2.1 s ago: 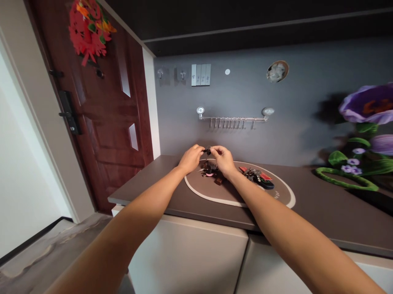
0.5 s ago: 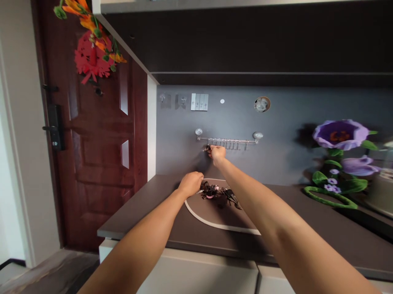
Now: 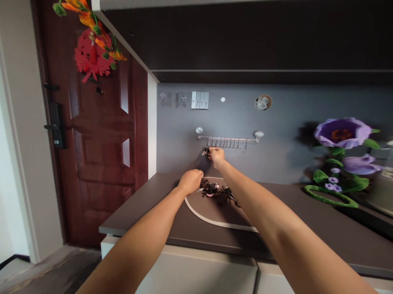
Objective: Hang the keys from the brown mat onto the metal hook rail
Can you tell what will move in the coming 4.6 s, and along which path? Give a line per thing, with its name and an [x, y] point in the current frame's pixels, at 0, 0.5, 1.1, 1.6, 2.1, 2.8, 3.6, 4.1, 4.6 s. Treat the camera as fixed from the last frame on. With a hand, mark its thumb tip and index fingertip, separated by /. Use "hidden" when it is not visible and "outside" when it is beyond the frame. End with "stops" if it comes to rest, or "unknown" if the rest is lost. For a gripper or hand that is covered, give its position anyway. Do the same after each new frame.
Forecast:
keys with long bronze charm: hidden hidden hidden [206, 188] [206, 187] [205, 182] [203, 174] [205, 183] [205, 183]
left hand: [203, 175]/[203, 179] [202, 175]/[204, 176] [202, 180]/[207, 177] [203, 184]/[207, 184] [204, 181]/[204, 181] [205, 173]/[203, 174] [196, 160]/[194, 161] [205, 165]/[203, 166] [209, 168]/[206, 168]
right hand: [210, 149]/[208, 149] [211, 155]/[210, 153] [215, 175]/[212, 171] [216, 179]/[211, 175] [215, 179]/[210, 176] [213, 178]/[209, 175] [212, 174]/[208, 171] [213, 169]/[209, 167] [212, 170]/[211, 171]

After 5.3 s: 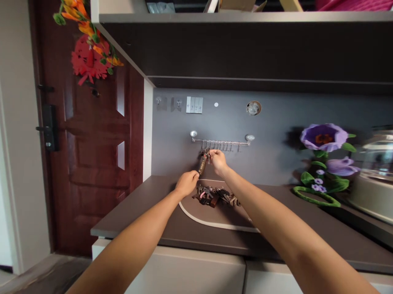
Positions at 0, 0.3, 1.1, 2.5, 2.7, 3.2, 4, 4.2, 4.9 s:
left hand: [198, 175]/[200, 178] [198, 176]/[200, 180] [197, 176]/[198, 180] [201, 188]/[201, 186] [200, 191]/[201, 188] [195, 191]/[198, 185] [190, 189]/[193, 186] [192, 189]/[192, 188] [186, 188]/[187, 191]
right hand: [209, 151]/[209, 153] [208, 149]/[208, 150] [208, 154]/[208, 154] [208, 181]/[204, 179] stops

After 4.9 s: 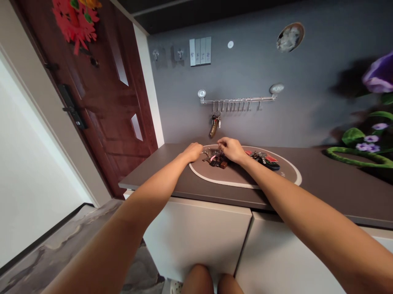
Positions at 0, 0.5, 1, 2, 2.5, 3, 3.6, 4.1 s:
bunch of silver keys: [206, 153] [205, 150] [210, 143] [219, 142] [224, 133] [222, 117] [222, 119] [221, 122]
left hand: [198, 153]/[200, 156] [196, 144]/[201, 145] [203, 134]/[205, 136] [213, 141]/[213, 141] [214, 145]/[215, 147] stops
right hand: [220, 145]/[216, 143] [220, 145]/[216, 143] [216, 144]/[213, 141] [222, 134]/[222, 136] [228, 123]/[228, 127] [227, 108]/[227, 110] [226, 114]/[226, 114] [225, 121]/[226, 120]

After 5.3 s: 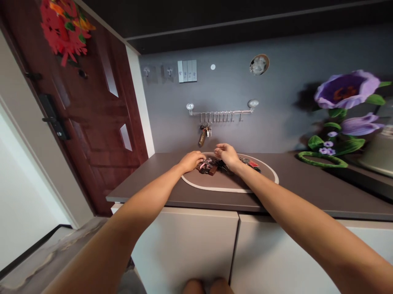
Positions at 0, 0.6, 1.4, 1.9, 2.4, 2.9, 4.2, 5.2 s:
single silver key on ring: hidden [203, 159] [203, 154] [204, 154] [211, 148] [215, 134] [213, 130] [214, 130]
left hand: [202, 160]/[206, 160] [202, 155]/[203, 156] [202, 150]/[201, 150] [205, 149]/[204, 150] [210, 144]/[210, 144] [204, 146]/[206, 150] [203, 148]/[204, 153] [205, 150]/[207, 153]
right hand: [217, 149]/[215, 145] [215, 152]/[211, 148] [207, 153]/[204, 152] [206, 151]/[205, 153] [212, 144]/[211, 146] [217, 128]/[218, 129] [217, 127]/[216, 125] [217, 137]/[217, 135]

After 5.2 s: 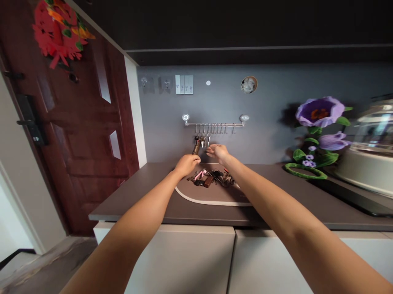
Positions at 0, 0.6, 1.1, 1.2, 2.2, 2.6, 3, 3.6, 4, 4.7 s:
keys with pink loop strap: [200, 175] [200, 175] [204, 174] [203, 173] [195, 162] [196, 157] [199, 157] [200, 158] [202, 163] [210, 163]
left hand: [199, 161]/[201, 163] [207, 172]/[201, 175] [204, 176]/[198, 177] [201, 175]/[196, 178] [195, 155]/[195, 160] [195, 151]/[198, 153] [198, 152]/[201, 153] [198, 153]/[199, 158] [203, 163]/[202, 166] [205, 162]/[206, 165]
right hand: [211, 147]/[211, 146] [213, 159]/[213, 157] [211, 166]/[210, 162] [211, 165]/[209, 163] [212, 163]/[208, 160] [209, 159]/[206, 156] [208, 156]/[206, 155] [213, 153]/[211, 156] [215, 151]/[214, 154] [219, 148]/[218, 152]

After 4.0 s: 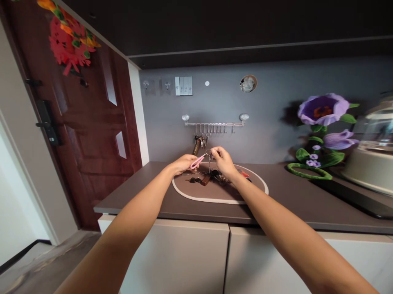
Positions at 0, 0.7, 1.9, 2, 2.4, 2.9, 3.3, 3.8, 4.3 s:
keys with pink loop strap: [198, 162] [207, 162] [206, 140] [206, 140] [206, 143] [208, 145] stops
left hand: [201, 162]/[200, 164] [203, 160]/[204, 164] [199, 158]/[200, 161] [199, 158]/[199, 161] [199, 155]/[199, 159] [202, 162]/[201, 161] [198, 175]/[198, 174] [195, 180]/[196, 179] [196, 173]/[196, 173]
right hand: [212, 150]/[211, 153] [217, 147]/[216, 151] [216, 130]/[215, 132] [215, 130]/[214, 132] [215, 133]/[214, 135] [214, 145]/[215, 141] [208, 166]/[206, 163] [206, 175]/[202, 175] [205, 174]/[201, 176]

